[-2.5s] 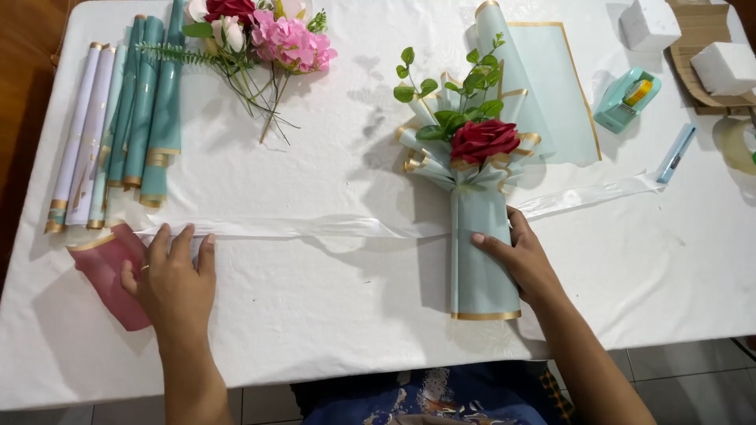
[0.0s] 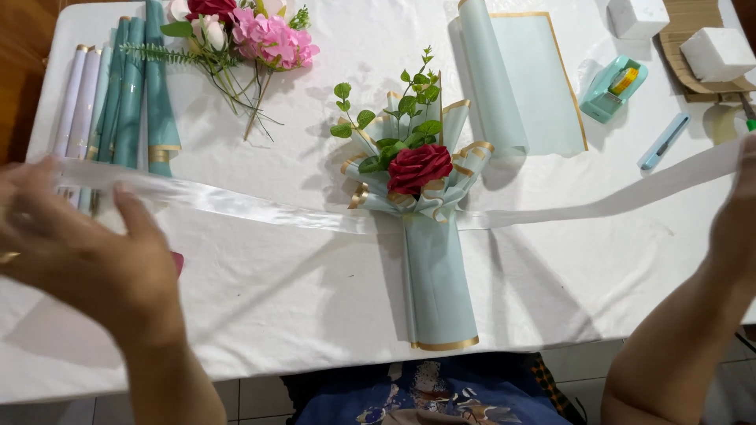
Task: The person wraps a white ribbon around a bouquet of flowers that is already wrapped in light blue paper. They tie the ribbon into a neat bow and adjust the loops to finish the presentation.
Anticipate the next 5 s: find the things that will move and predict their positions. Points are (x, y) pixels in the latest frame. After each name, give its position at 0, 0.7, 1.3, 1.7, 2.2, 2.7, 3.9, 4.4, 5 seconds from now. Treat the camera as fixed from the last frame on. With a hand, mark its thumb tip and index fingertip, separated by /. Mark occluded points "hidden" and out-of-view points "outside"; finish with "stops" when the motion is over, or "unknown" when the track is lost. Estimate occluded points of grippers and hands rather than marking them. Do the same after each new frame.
white satin ribbon: (378, 223) (338, 231) (336, 230) (334, 229) (377, 226) (375, 230) (368, 232) (363, 226) (372, 228)
maroon paper sheet with gold edge: (176, 263) (176, 263) (176, 263) (176, 263) (176, 263) (176, 263) (122, 266) outside (203, 160)
left hand: (147, 181)/(97, 174) (403, 218)/(400, 221) (404, 221)/(402, 219) (401, 216)/(400, 220) (184, 205)/(154, 210) (111, 244)/(109, 246) (109, 277)/(93, 278) outside (194, 163)/(175, 160)
right hand: (732, 141)/(719, 158) (443, 252)/(448, 248) (443, 253)/(447, 249) (442, 252)/(446, 248) (555, 206)/(564, 214) (658, 215)/(660, 224) (647, 218)/(689, 223) (621, 210)/(634, 210) (611, 210)/(623, 211)

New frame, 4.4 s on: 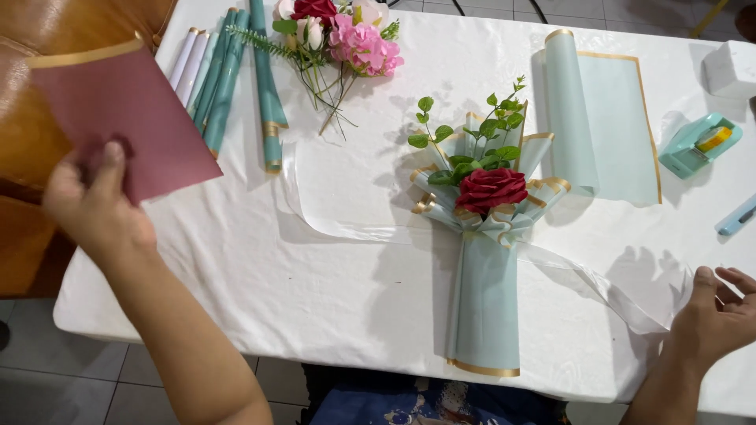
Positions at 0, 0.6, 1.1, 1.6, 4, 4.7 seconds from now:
white satin ribbon: (419, 236) (428, 239) (426, 239) (420, 240) (383, 234) (422, 244)
maroon paper sheet with gold edge: (124, 122) (292, 147) (285, 153) (156, 219) hidden (131, 254)
left hand: (128, 141)/(106, 136) (273, 148)/(257, 142) (265, 145)/(237, 124) (139, 220)/(128, 218) (257, 170)/(235, 164) (194, 188)/(191, 198)
right hand: (705, 271)/(721, 273) (693, 268)/(707, 272) (690, 268)/(703, 273) (687, 269)/(684, 270) (680, 274)/(694, 267) outside

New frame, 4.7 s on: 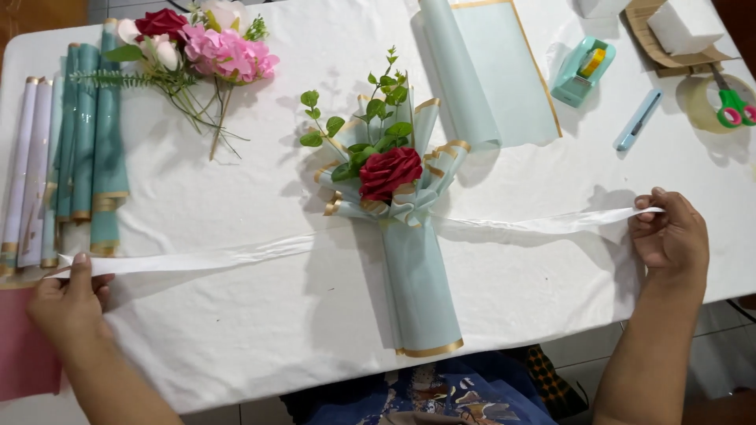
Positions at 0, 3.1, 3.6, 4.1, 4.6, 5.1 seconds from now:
white satin ribbon: (360, 235) (360, 259) (381, 256) (392, 288) (394, 306) (388, 307)
left hand: (83, 253)/(86, 264) outside (430, 102)/(382, 124) (505, 74)/(423, 115) unknown
right hand: (657, 188)/(662, 206) (708, 179)/(704, 179) (525, 37)/(586, 54) (517, 43)/(571, 76) (482, 57)/(539, 37) (534, 45)/(542, 30)

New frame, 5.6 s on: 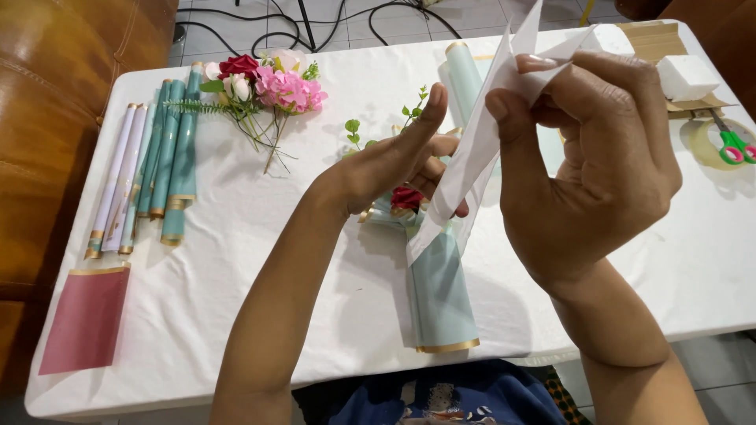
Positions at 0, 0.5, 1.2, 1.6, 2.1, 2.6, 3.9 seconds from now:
red rose bouquet in light blue paper: (433, 242) (433, 242) (433, 242) (433, 242) (433, 242) (433, 242) (433, 209)
white satin ribbon: (443, 207) (430, 202) (419, 203) (439, 230) (441, 263) (438, 225) (438, 225)
left hand: (441, 90)/(496, 179) (434, 183)/(435, 174) (439, 163)/(416, 140) (463, 218)/(471, 201) (350, 270)/(368, 252) (406, 276)/(390, 267) (444, 273)/(408, 226)
right hand: (509, 72)/(528, 91) (461, 96)/(489, 84) (445, 220)/(442, 216) (457, 204)/(459, 190) (571, 270)/(573, 291) (492, 282)/(487, 276) (451, 252)/(458, 223)

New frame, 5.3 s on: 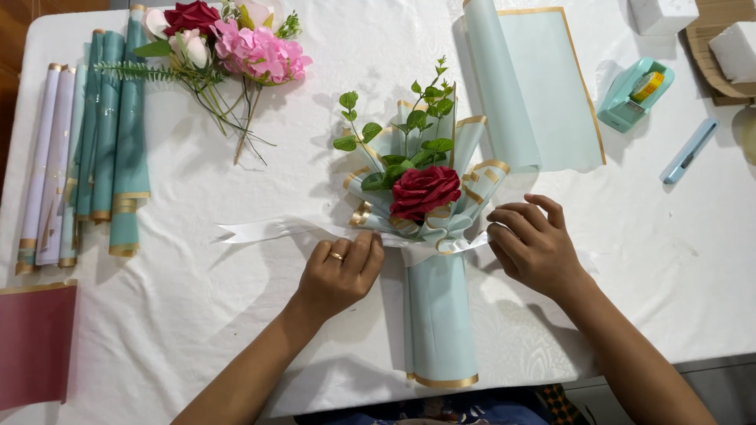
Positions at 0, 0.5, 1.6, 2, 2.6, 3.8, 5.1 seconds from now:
white satin ribbon: (435, 248) (430, 246) (444, 260) stops
left hand: (372, 234)/(374, 243) (350, 234)/(350, 244) (460, 309)/(419, 280) (323, 244)/(322, 209) (238, 244)/(194, 232) (354, 253)/(366, 244) (437, 287)/(402, 249)
right hand: (491, 230)/(489, 234) (512, 247)/(515, 263) (470, 271)/(473, 261) (508, 291)/(495, 270) (611, 294)/(628, 269) (518, 262)/(517, 238) (451, 277)/(465, 245)

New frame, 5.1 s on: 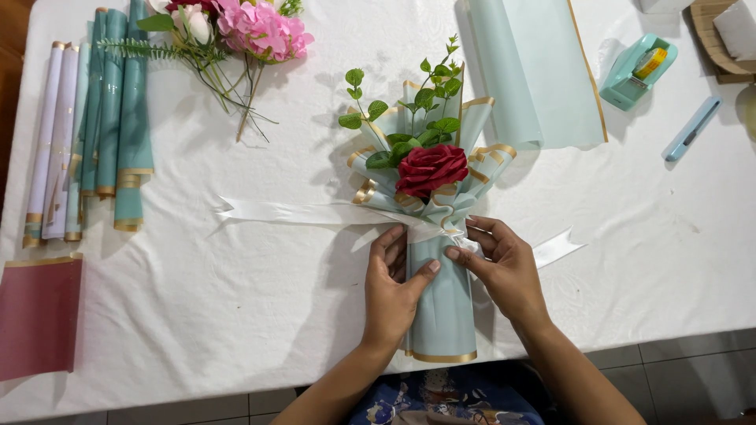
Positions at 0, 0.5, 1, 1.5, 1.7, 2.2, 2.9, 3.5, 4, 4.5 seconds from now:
red rose bouquet in light blue paper: (435, 215) (436, 225) (430, 218) (430, 218) (430, 218) (430, 218) (430, 218) (430, 218) (427, 212) (436, 255)
white satin ribbon: (437, 231) (440, 242) (437, 239) (435, 232) (434, 231) (433, 232) (434, 232) (433, 233) (432, 225) (442, 271)
left hand: (436, 262)/(401, 227) (440, 273)/(405, 237) (398, 251)/(410, 242) (399, 222)/(404, 232) (389, 219)/(395, 227) (381, 224)/(389, 221) (361, 226)/(353, 218) (379, 234)/(381, 227) (359, 213)/(363, 219) (363, 262)/(364, 263)
right hand: (450, 253)/(464, 223) (454, 261)/(464, 229) (455, 257)/(467, 243) (456, 243)/(458, 244) (461, 240)/(462, 244) (478, 234)/(474, 228) (475, 235)/(472, 251) (470, 240)/(465, 246) (474, 227)/(473, 235) (491, 272)/(485, 282)

